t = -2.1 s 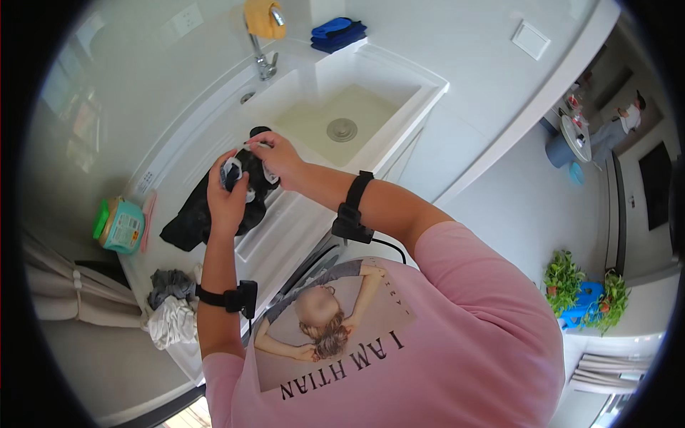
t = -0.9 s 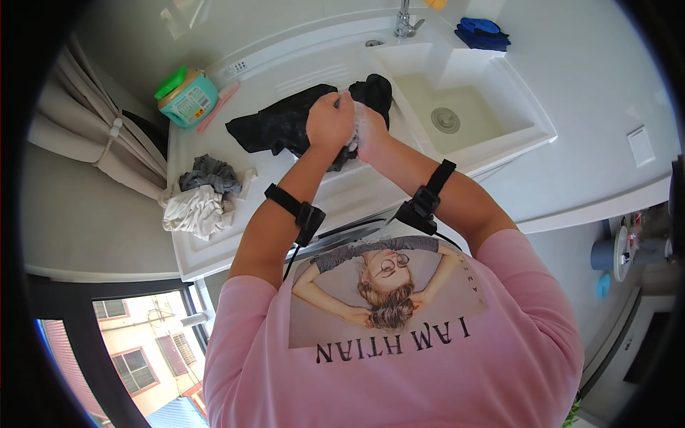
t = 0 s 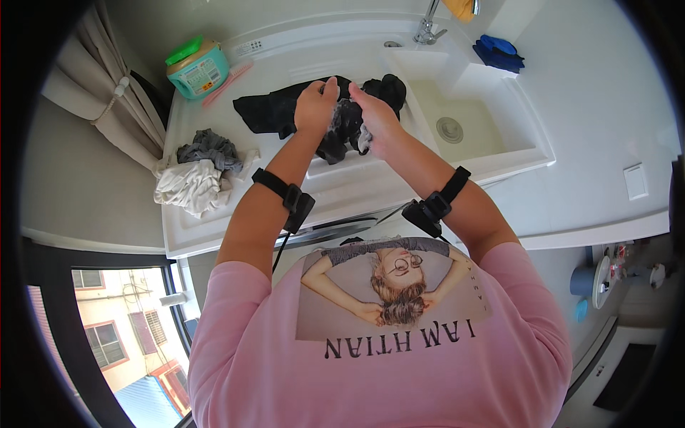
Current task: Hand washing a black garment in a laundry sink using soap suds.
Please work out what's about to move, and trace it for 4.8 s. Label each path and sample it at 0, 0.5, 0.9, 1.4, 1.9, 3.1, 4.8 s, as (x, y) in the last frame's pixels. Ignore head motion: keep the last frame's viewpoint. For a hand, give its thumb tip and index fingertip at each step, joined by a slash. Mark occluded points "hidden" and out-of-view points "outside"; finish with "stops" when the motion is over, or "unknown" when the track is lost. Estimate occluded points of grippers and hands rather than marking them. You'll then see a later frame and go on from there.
black garment with white lace trim: (332, 118) (309, 111) (348, 78) (362, 73) (328, 58) (323, 132) (296, 137)
left hand: (335, 79)/(330, 92) (362, 70)/(358, 69) (358, 114)/(344, 63) (327, 82)/(326, 66) (271, 32)/(282, 7) (253, 91)/(250, 93) (325, 138)/(317, 111)
right hand: (357, 84)/(353, 101) (336, 116)/(345, 91) (347, 47)/(343, 42) (438, 29)/(425, 29) (398, 35)/(388, 37) (413, 105)/(410, 101) (345, 134)/(344, 119)

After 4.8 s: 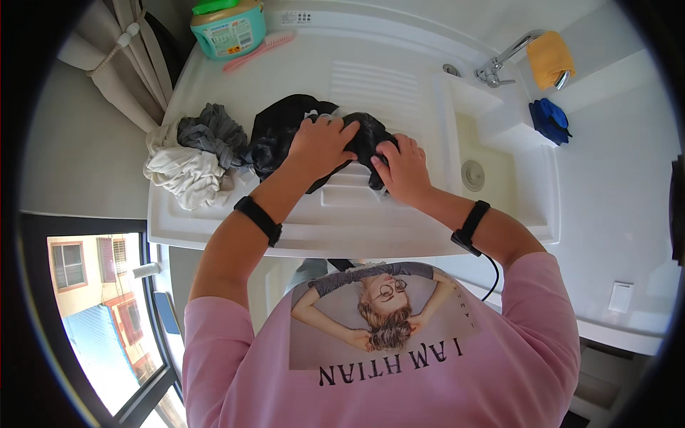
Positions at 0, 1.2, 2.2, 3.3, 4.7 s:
left hand: (352, 155)/(354, 121) (351, 141)/(342, 131) (354, 134)/(348, 124) (348, 141)/(343, 131) (351, 137)/(348, 127)
right hand: (375, 157)/(379, 140) (365, 146)/(371, 145) (371, 130)/(375, 128) (361, 158)/(368, 154) (368, 136)/(378, 139)

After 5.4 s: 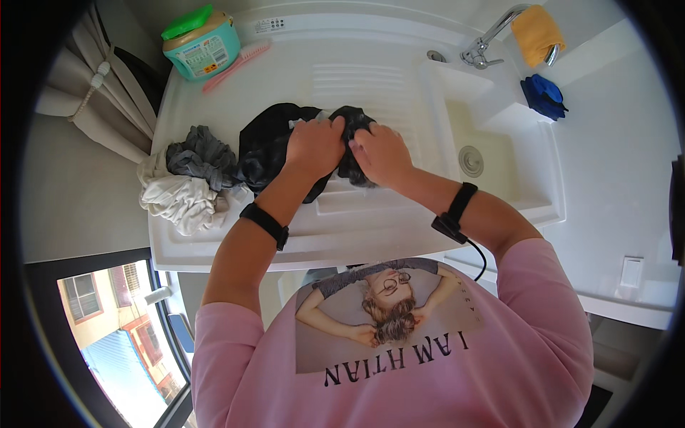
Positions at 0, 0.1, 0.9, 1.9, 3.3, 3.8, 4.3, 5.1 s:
black garment with white lace trim: (302, 148) (305, 149) (318, 149) (352, 76) (302, 151) stops
left hand: (338, 141)/(333, 131) (341, 138)/(338, 131) (347, 131)/(331, 112) (287, 79)/(296, 33) (366, 153)/(356, 141) stops
right hand: (357, 151)/(363, 149) (363, 152)/(370, 151) (390, 146)/(389, 118) (485, 70)/(469, 65) (375, 135)/(378, 118) (376, 147)/(378, 131) (378, 165)/(382, 148) (378, 139)/(383, 126)

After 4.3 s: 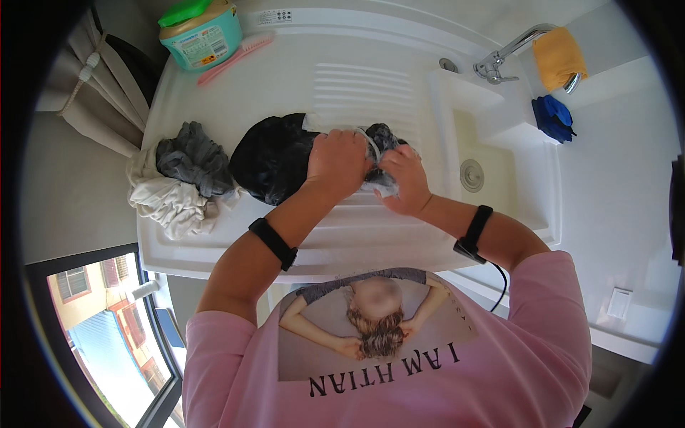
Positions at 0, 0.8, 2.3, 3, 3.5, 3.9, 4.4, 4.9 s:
black garment with white lace trim: (302, 157) (297, 156) (320, 149) (375, 169) (397, 166) (369, 158) (333, 170) (325, 168)
left hand: (362, 155)/(353, 146) (362, 157)/(353, 149) (359, 145)/(347, 138) (354, 163)/(351, 127) (416, 158)/(421, 126) (406, 119)/(405, 79) (445, 139)/(428, 136) (413, 117)/(396, 130)
right hand: (375, 177)/(381, 159) (377, 148)/(383, 134) (390, 153)/(399, 136) (494, 127)/(477, 118) (498, 113)/(486, 97) (435, 146)/(432, 120) (442, 131)/(420, 123) (416, 126)/(401, 130)

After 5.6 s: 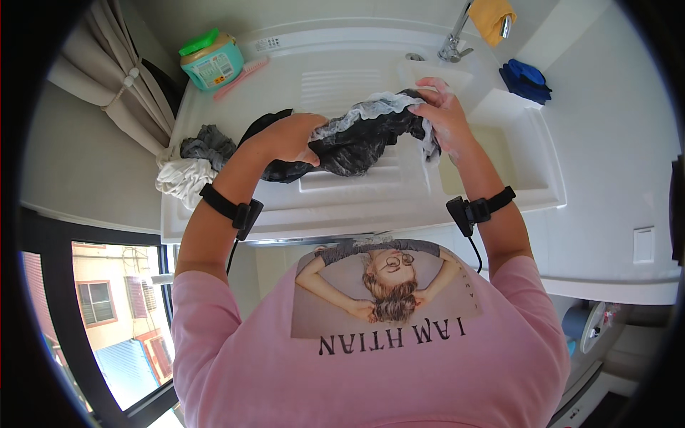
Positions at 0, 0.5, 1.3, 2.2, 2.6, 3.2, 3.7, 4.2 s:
black garment with white lace trim: (342, 139) (327, 125) (340, 122) (309, 137) (312, 138) (307, 144) (330, 131) (304, 90)
left hand: (317, 162)/(327, 122) (284, 79)/(288, 75) (342, 110)/(346, 97) (364, 93)/(361, 101) (382, 103)/(368, 100) (364, 98)/(350, 94) (349, 99)/(354, 98) (269, 31)/(299, 30)
right hand: (412, 109)/(415, 84) (406, 139)/(408, 110) (404, 79)/(384, 73) (376, 91)/(364, 97) (379, 91)/(368, 93) (372, 98)/(362, 100) (347, 91)/(349, 64) (313, 156)/(312, 125)

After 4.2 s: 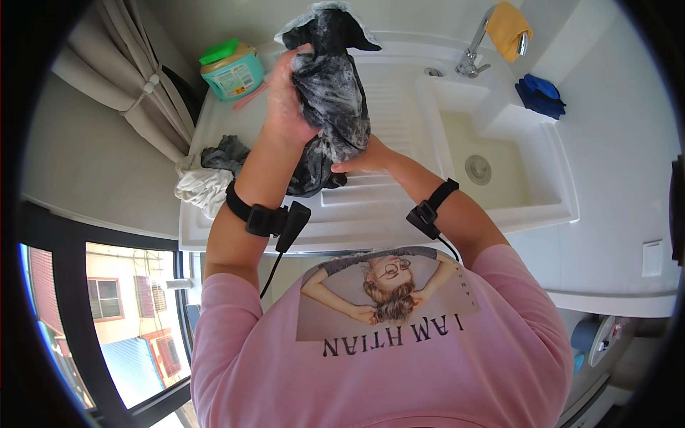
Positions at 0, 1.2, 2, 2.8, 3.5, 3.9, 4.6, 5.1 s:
black garment with white lace trim: (330, 107) (371, 155) (354, 168) (348, 171) (355, 171) (354, 162) (358, 159) (341, 141)
left hand: (298, 48)/(327, 48) (356, 163)/(351, 120) (390, 121)/(378, 125) (380, 128)/(376, 123) (339, 102)/(335, 113) (333, 142)/(316, 125) (300, 148)/(308, 132) (320, 113)/(327, 91)
right hand: (337, 171)/(335, 140) (387, 125)/(391, 117) (376, 108)/(364, 108) (369, 109)/(354, 114) (360, 113)/(351, 121) (371, 145)/(384, 124) (400, 138)/(392, 132) (369, 168)/(371, 120)

